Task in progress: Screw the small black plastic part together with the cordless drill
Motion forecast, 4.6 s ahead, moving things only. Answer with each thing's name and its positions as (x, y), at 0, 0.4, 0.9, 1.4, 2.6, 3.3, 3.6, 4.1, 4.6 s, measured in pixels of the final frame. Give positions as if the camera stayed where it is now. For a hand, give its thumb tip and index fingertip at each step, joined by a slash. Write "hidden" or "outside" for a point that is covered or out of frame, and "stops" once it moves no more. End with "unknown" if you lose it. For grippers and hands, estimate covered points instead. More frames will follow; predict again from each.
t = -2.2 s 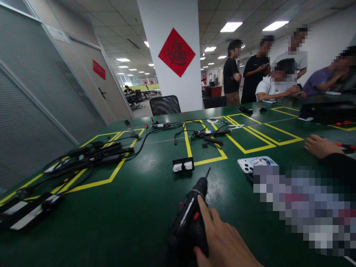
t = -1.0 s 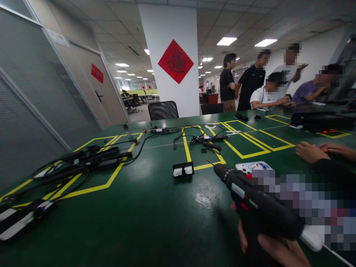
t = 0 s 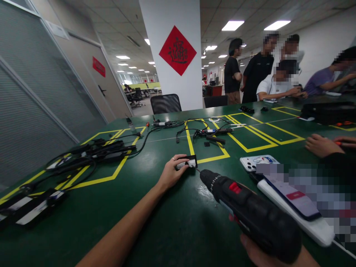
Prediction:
black and red cordless drill: (250, 211) (230, 198) (225, 193) (225, 191) (223, 188) (221, 187) stops
right hand: (245, 235)/(233, 198) (226, 219)/(218, 179) (227, 215)/(216, 175) (227, 214)/(216, 172) (229, 211)/(215, 182) (227, 211)/(214, 171) (226, 209)/(214, 170) (224, 207)/(211, 168) (224, 206)/(214, 165)

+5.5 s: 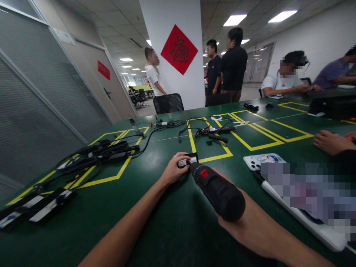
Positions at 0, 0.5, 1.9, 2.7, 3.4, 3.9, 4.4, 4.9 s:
black and red cordless drill: (217, 191) (219, 189) (223, 185) stops
right hand: (222, 214)/(216, 169) (224, 212)/(215, 170) (225, 210)/(216, 202) stops

